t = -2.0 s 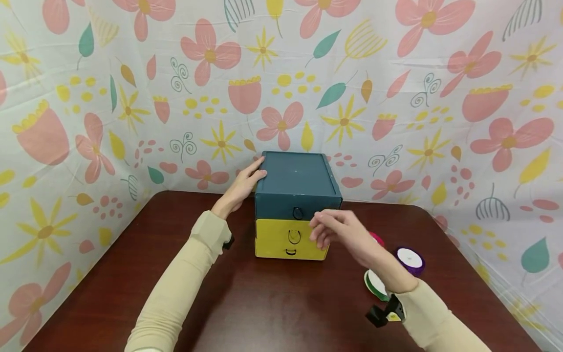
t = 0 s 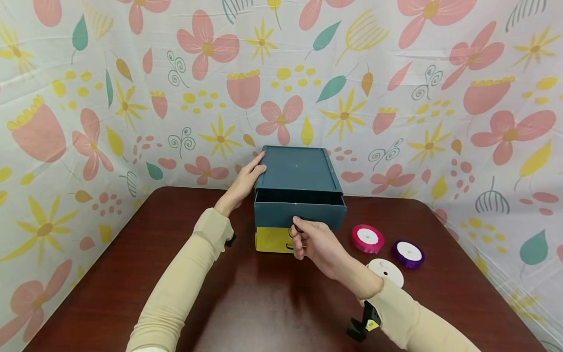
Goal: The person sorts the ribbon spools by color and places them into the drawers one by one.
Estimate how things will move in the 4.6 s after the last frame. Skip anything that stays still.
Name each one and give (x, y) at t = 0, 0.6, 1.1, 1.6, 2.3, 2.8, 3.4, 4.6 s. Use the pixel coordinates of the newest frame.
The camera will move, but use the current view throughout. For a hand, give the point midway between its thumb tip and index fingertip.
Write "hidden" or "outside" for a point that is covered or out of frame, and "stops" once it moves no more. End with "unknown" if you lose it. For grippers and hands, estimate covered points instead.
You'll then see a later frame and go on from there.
teal drawer: (300, 209) (301, 217) (303, 222) (302, 227) (303, 232) stops
right hand: (302, 227) (304, 244) (307, 255) (305, 266) (313, 293) (376, 265) (379, 238) (374, 261)

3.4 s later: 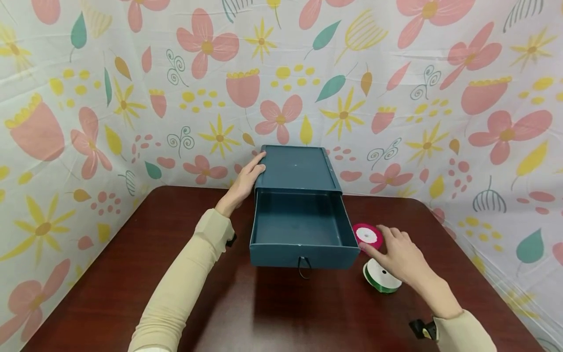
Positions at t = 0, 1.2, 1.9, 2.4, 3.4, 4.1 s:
green ribbon spool: (383, 276) (374, 267) (371, 222) (361, 200) (310, 212) (302, 217)
right hand: (378, 237) (373, 260) (369, 213) (356, 192) (307, 209) (298, 214)

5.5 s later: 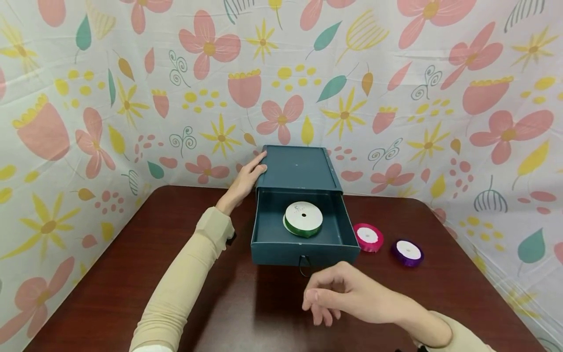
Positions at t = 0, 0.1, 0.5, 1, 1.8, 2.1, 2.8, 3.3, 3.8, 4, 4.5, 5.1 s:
teal drawer: (304, 229) (304, 229) (303, 229) (303, 229) (302, 225) (302, 223) (301, 214) (301, 210) (300, 207) (300, 206) (300, 203) (299, 201)
right hand: (319, 300) (317, 306) (308, 280) (308, 274) (306, 262) (305, 256) (305, 240) (305, 230) (304, 224) (304, 221) (303, 217) (303, 212)

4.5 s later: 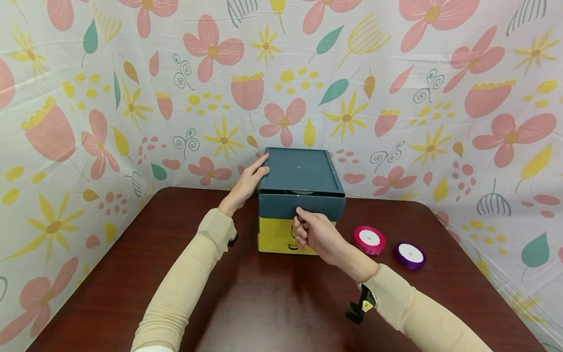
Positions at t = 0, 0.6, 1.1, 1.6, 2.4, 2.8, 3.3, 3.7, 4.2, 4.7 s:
yellow drawer: (293, 230) (293, 230) (293, 230) (296, 229) (297, 230) (297, 233) (299, 235) (299, 238) (300, 242) (299, 245)
right hand: (305, 218) (305, 213) (299, 237) (298, 239) (298, 237) (298, 244) (300, 253) (301, 258) (302, 268) (301, 277)

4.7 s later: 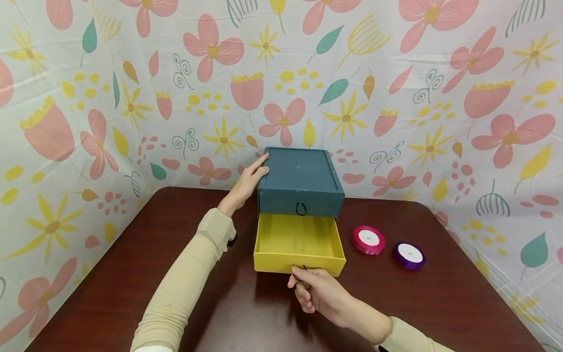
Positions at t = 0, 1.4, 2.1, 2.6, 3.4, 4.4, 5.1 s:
pink ribbon spool: (369, 240) (369, 240) (369, 240) (369, 240) (367, 238) (364, 236) (362, 231)
right hand: (301, 277) (303, 295) (324, 299) (365, 214) (364, 232) (364, 232) (361, 228)

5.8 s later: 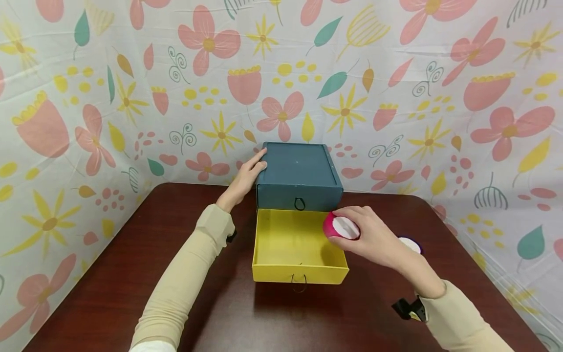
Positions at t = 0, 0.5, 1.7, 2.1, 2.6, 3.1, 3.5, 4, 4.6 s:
pink ribbon spool: (341, 229) (316, 233) (299, 236) stops
right hand: (342, 229) (316, 235) (298, 237) (295, 235) (302, 230) (308, 306) (294, 307) (299, 286) (299, 280)

